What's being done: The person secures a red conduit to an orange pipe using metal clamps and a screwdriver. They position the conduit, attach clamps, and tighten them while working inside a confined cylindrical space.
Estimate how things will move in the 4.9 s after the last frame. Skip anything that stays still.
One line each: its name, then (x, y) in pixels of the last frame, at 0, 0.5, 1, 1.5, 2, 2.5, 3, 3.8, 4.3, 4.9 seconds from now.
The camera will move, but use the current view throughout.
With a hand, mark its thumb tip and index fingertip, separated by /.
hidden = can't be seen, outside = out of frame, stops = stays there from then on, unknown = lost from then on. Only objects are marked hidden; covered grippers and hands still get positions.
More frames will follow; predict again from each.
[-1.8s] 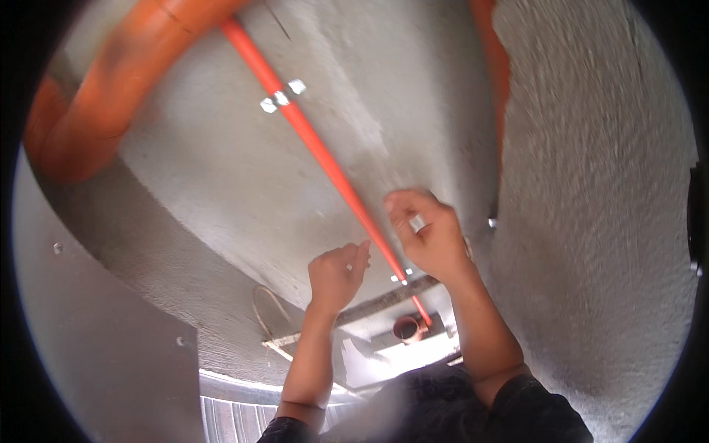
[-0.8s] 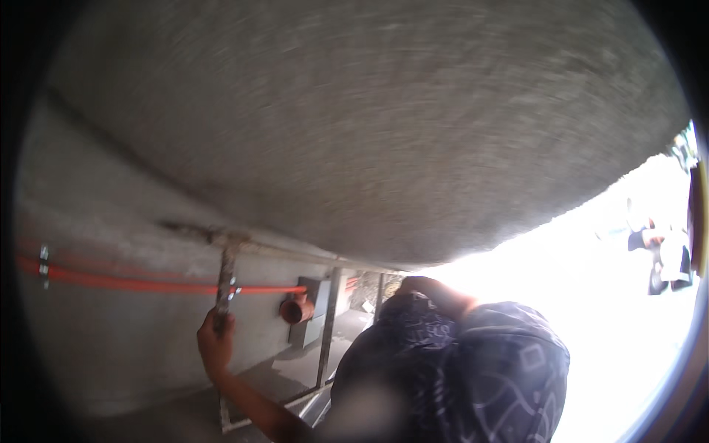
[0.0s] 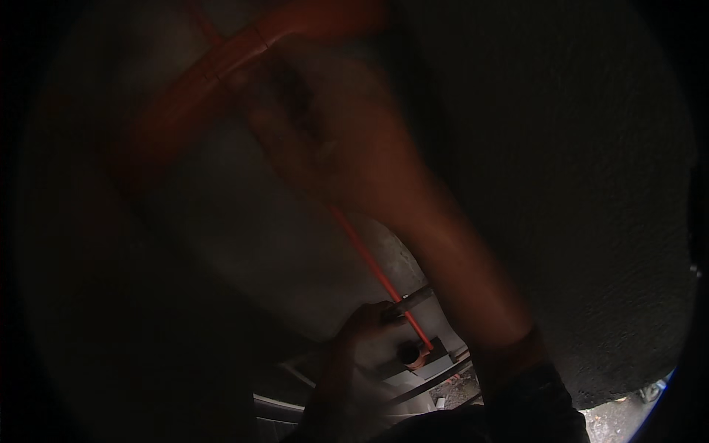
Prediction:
thin dark hacksaw blade: hidden hidden (308, 111) (310, 96) (309, 102) (303, 102) (286, 98) (303, 101) (391, 223) (354, 250)
left hand: (404, 324)/(396, 310) (407, 317)/(400, 311) (411, 317)/(400, 313) (410, 316)/(396, 315) (409, 316)/(394, 318) (410, 315)/(394, 318) (410, 314)/(394, 319) (411, 316)/(396, 315) (368, 283)/(363, 279) (354, 257)/(357, 255)
right hand: (244, 108)/(262, 97) (223, 39)/(232, 33) (237, 36)/(241, 38) (244, 20)/(247, 25) (239, 13)/(245, 19) (220, 1)/(226, 14) outside (317, 43)/(341, 99) (364, 106)/(396, 151) (367, 201)/(356, 222)

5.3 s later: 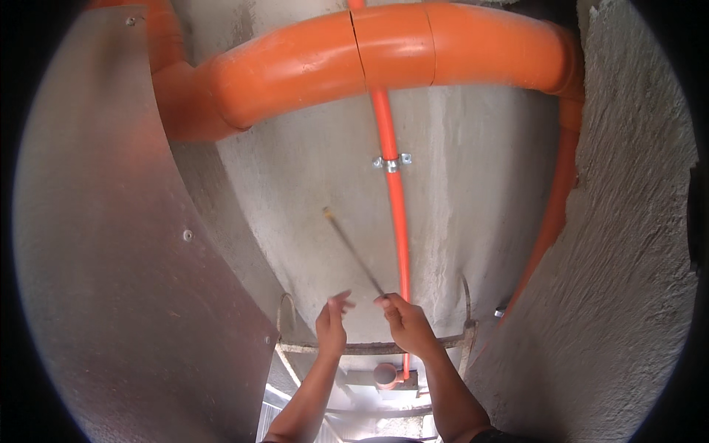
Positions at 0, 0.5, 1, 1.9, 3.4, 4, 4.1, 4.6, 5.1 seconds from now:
thin dark hacksaw blade: (359, 259) (477, 226) (426, 234) (348, 318) (347, 317) (349, 323) (347, 320) (333, 320) (381, 290)
left hand: (343, 302)/(351, 299) (370, 327)/(359, 334) (367, 325)/(361, 326) (353, 319)/(360, 329) (351, 315)/(356, 326) (350, 317)/(356, 328) (351, 319)/(357, 329) (341, 324)/(355, 328) (372, 339)/(369, 334)
right hand: (386, 302)/(381, 304) (453, 271)/(436, 270) (417, 292)/(409, 294) (454, 67)/(436, 41) (468, 104)/(427, 71) (445, 135)/(424, 120) (417, 202)/(416, 190) (368, 335)/(371, 324) (386, 332)/(386, 323)

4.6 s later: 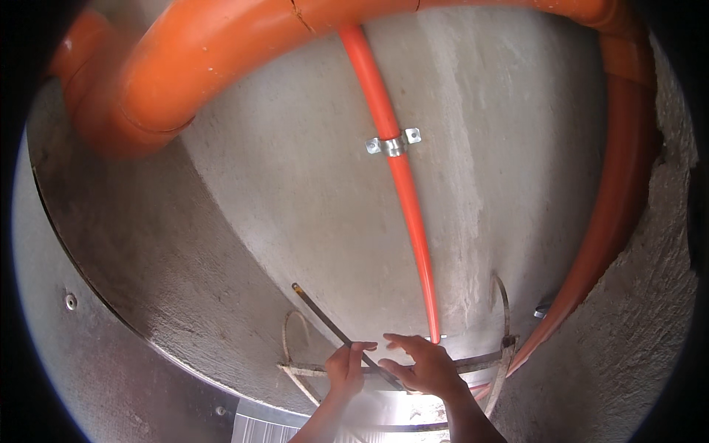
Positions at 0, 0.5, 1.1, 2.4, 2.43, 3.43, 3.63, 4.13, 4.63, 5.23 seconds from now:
thin dark hacksaw blade: (347, 339) (400, 303) (404, 279) (376, 338) (376, 337) (375, 340) (374, 344) (375, 341) (375, 347) (353, 342)
left hand: (356, 344)/(373, 345) (392, 358)/(392, 349) (402, 357)/(386, 363) (388, 348)/(391, 358) (389, 347)/(390, 357) (390, 351)/(378, 359) (391, 350)/(378, 360) (388, 349)/(382, 358) (384, 352)/(383, 360) (366, 344)/(382, 342)
right hand: (387, 357)/(390, 343) (408, 354)/(407, 342) (413, 334)/(410, 320) unknown

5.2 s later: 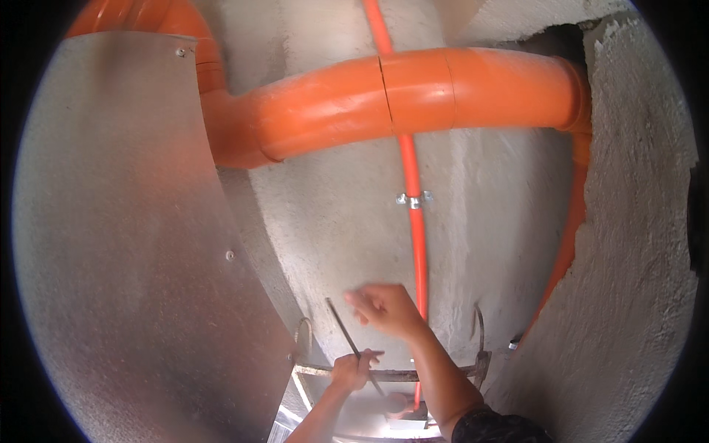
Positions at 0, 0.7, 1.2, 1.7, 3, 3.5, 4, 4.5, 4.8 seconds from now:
thin dark hacksaw blade: (356, 350) (358, 325) (454, 217) (393, 98) (385, 97) (382, 88) (387, 119) (397, 136) (402, 158)
left hand: (367, 352)/(379, 354) (370, 354)/(378, 347) (388, 358)/(377, 365) (394, 357)/(374, 373) (395, 356)/(371, 373) (395, 355)/(370, 375) (397, 354)/(371, 372) (397, 355)/(375, 374) (397, 358)/(376, 375)
right hand: (348, 302)/(347, 295) (383, 357)/(378, 355) (456, 325)/(472, 286) (422, 233)/(427, 167) (392, 174)/(400, 143) (387, 150)/(383, 143) (404, 189)/(394, 169) (363, 231)/(394, 175) (388, 248)/(407, 205)

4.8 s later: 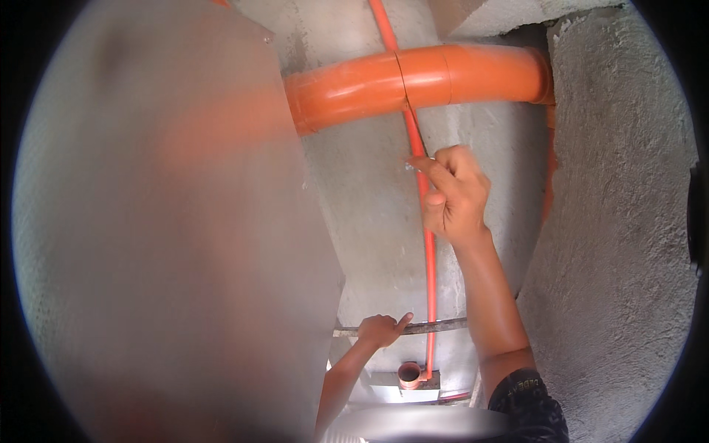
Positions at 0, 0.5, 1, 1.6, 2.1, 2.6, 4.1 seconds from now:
thin dark hacksaw blade: (417, 127) (412, 103) (415, 116) (411, 110) (401, 88) hidden hidden
left hand: (411, 316)/(392, 336) (411, 316)/(391, 338) (411, 314)/(391, 337) (411, 315)/(391, 337) (412, 315)/(390, 339) (411, 315)/(389, 337) (448, 149)/(435, 113)
right hand: (413, 183)/(420, 161) (439, 131)/(422, 169) (466, 175)/(441, 196) (442, 169)/(425, 186) (446, 113)/(430, 143) (408, 134)/(420, 140) unknown

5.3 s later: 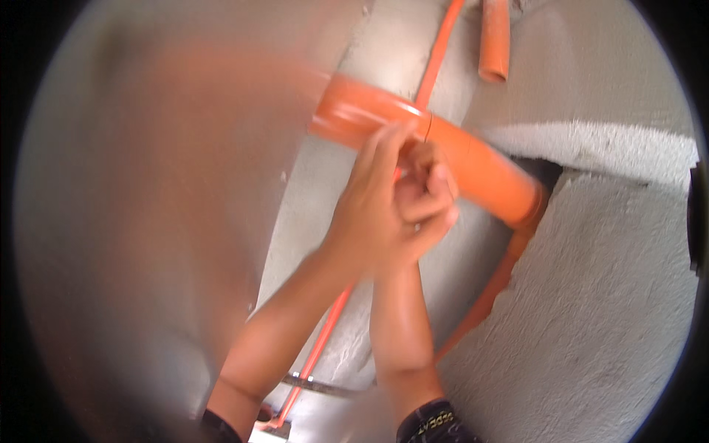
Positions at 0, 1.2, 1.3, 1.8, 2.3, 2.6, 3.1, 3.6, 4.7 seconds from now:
thin dark hacksaw blade: hidden (431, 156) (431, 163) (436, 172) (431, 165) (427, 169) hidden hidden hidden
left hand: (435, 220)/(416, 152) (295, 368)/(263, 377) (295, 368)/(262, 376) (295, 368)/(264, 377) (295, 367)/(264, 375) (294, 369)/(264, 377) (293, 368)/(258, 374) (282, 357)/(250, 356) (282, 365)/(253, 360)

